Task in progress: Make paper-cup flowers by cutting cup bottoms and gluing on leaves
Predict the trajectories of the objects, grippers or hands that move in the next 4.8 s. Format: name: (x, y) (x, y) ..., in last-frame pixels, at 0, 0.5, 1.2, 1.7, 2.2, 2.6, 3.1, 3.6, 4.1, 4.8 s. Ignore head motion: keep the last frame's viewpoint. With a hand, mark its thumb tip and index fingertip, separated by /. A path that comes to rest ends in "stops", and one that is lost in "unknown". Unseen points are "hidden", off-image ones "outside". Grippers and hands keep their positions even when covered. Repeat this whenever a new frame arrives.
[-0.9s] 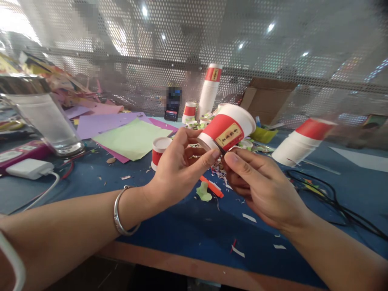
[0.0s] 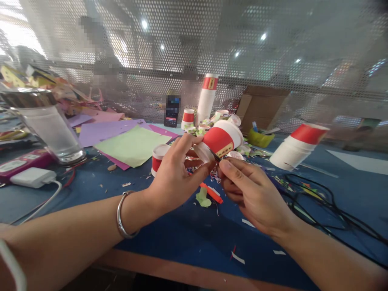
left hand: (213, 165)/(206, 145) (210, 146)/(203, 145) (211, 150)/(200, 146) (215, 154)/(200, 147) (212, 160)/(201, 148) (212, 160)/(200, 150) (212, 160)/(201, 148) (218, 166)/(203, 148) (218, 165)/(202, 152) (215, 152)/(199, 148)

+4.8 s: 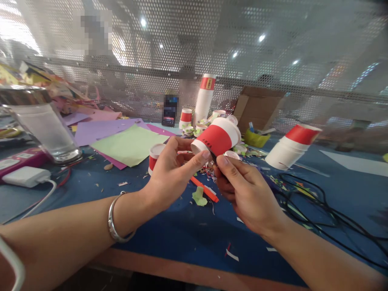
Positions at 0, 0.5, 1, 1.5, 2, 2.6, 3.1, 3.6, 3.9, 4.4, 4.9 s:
left hand: (210, 151)/(195, 148) (212, 158)/(197, 151) (209, 163)/(198, 152) (208, 148)/(198, 149) (203, 144)/(197, 143) (210, 149)/(198, 147) (211, 152)/(197, 154) (212, 153)/(198, 154) (216, 159)/(199, 148) (209, 153)/(193, 139) (215, 163)/(199, 146)

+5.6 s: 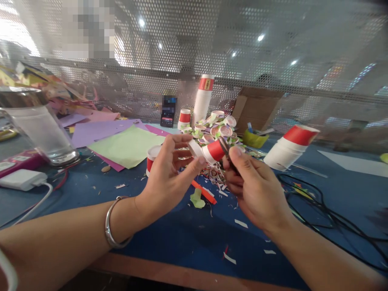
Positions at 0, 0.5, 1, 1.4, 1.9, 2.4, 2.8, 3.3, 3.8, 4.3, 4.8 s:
red and white paper cup: (214, 151) (214, 151) (214, 151) (217, 143) (306, 110) (317, 118) (300, 130) (305, 131) stops
white round paper cup bottom: (196, 151) (203, 170) (202, 171) (203, 166) (203, 164) (201, 164) (202, 165) (200, 166) (205, 171) (203, 161) (201, 159)
small dark red thread snips: (227, 150) (234, 151) (245, 142) (234, 145) (343, 102) (347, 106) (319, 119) (223, 161) (226, 165) (224, 160) (221, 165)
left hand: (205, 158)/(193, 141) (211, 183)/(205, 157) (200, 186)/(209, 159) (202, 183)/(205, 147) (208, 179)/(206, 146) (206, 180)/(206, 148) (205, 183)/(206, 148) (204, 182)/(204, 145) (205, 152)/(208, 158) (210, 170)/(208, 148) (198, 173)/(210, 150)
right hand: (231, 147)/(229, 172) (222, 151)/(227, 149) (228, 145)/(228, 144) (225, 148)/(226, 148) (320, 107)/(324, 102) (316, 111)/(331, 111) (294, 123)/(295, 122) (205, 162)/(210, 165) (210, 163)/(213, 167) (220, 160)/(221, 173) (219, 165)/(229, 188)

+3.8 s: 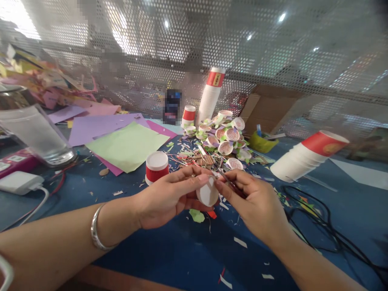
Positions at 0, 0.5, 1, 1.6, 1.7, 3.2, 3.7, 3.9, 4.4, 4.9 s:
white round paper cup bottom: (207, 192) (206, 182) (204, 178) (205, 179) (204, 180) (202, 179) (206, 189) (208, 201) (203, 202) (205, 215)
small dark red thread snips: (232, 185) (230, 180) (226, 186) (225, 189) (224, 189) (222, 192) (238, 192) (234, 194) (232, 197) (232, 192)
left hand: (210, 173)/(212, 176) (214, 196)/(213, 165) (200, 193)/(215, 170) (196, 194)/(218, 176) (197, 196)/(219, 177) (202, 193)/(215, 171) (213, 197)/(218, 191) (220, 200)/(224, 207) (218, 211)/(208, 219) (229, 218)/(219, 229)
right hand: (213, 181)/(216, 185) (226, 182)/(225, 192) (225, 188)/(233, 211) (222, 193)/(242, 216) (223, 193)/(243, 216) (218, 196)/(237, 219) (220, 195)/(226, 199) (218, 195)/(219, 193) (211, 205)/(214, 204) (217, 207)/(222, 211)

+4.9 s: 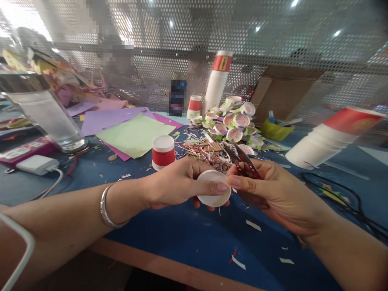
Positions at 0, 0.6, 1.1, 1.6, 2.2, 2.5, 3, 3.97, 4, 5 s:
white round paper cup bottom: (213, 188) (212, 185) (201, 162) (198, 158) (213, 159) (216, 160) (213, 154) (212, 156) (212, 155) (211, 192)
small dark red thread snips: (242, 162) (240, 160) (229, 163) (229, 159) (231, 159) (236, 159) (237, 163) (235, 163) (235, 163) (238, 168)
left hand: (240, 188)/(228, 203) (237, 185)/(224, 200) (213, 173)/(212, 175) (210, 166)/(209, 158) (209, 145)/(231, 154) (220, 152)/(235, 151) (219, 171)/(224, 141) (213, 171)/(231, 142) (215, 169)/(229, 141) (237, 198)/(224, 202)
right hand: (226, 178)/(232, 185) (224, 173)/(227, 176) (230, 164)/(223, 170) (225, 167)/(226, 173) (234, 158)/(242, 184) (240, 158)/(245, 185) (241, 161)/(237, 185) (241, 165)/(244, 192) (243, 164)/(245, 191) (222, 182)/(227, 187)

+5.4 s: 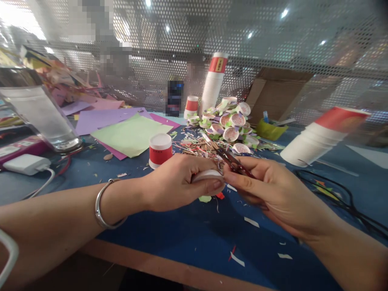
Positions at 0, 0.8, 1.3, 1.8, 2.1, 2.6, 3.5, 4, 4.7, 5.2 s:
white round paper cup bottom: (209, 180) (209, 190) (210, 183) (217, 185) (219, 186) (213, 167) (215, 175) (212, 175) (208, 176) (205, 167)
small dark red thread snips: (233, 162) (235, 165) (235, 161) (241, 156) (244, 155) (231, 159) (236, 167) (235, 170) (231, 166) (249, 164)
left hand: (225, 184)/(212, 192) (228, 194)/(212, 198) (225, 190)/(209, 201) (237, 188)/(221, 199) (242, 187)/(227, 198) (226, 165)/(226, 175) (227, 175)/(224, 185) (225, 175)/(215, 187) (225, 176)/(217, 186) (217, 174)/(217, 170)
right hand: (221, 172)/(226, 179) (215, 178)/(220, 180) (222, 176)/(228, 181) (227, 167)/(232, 177) (230, 163)/(232, 176) (227, 169)/(229, 175) (223, 171)/(226, 179) (230, 175)/(237, 191) (232, 170)/(242, 192) (255, 134)/(256, 156)

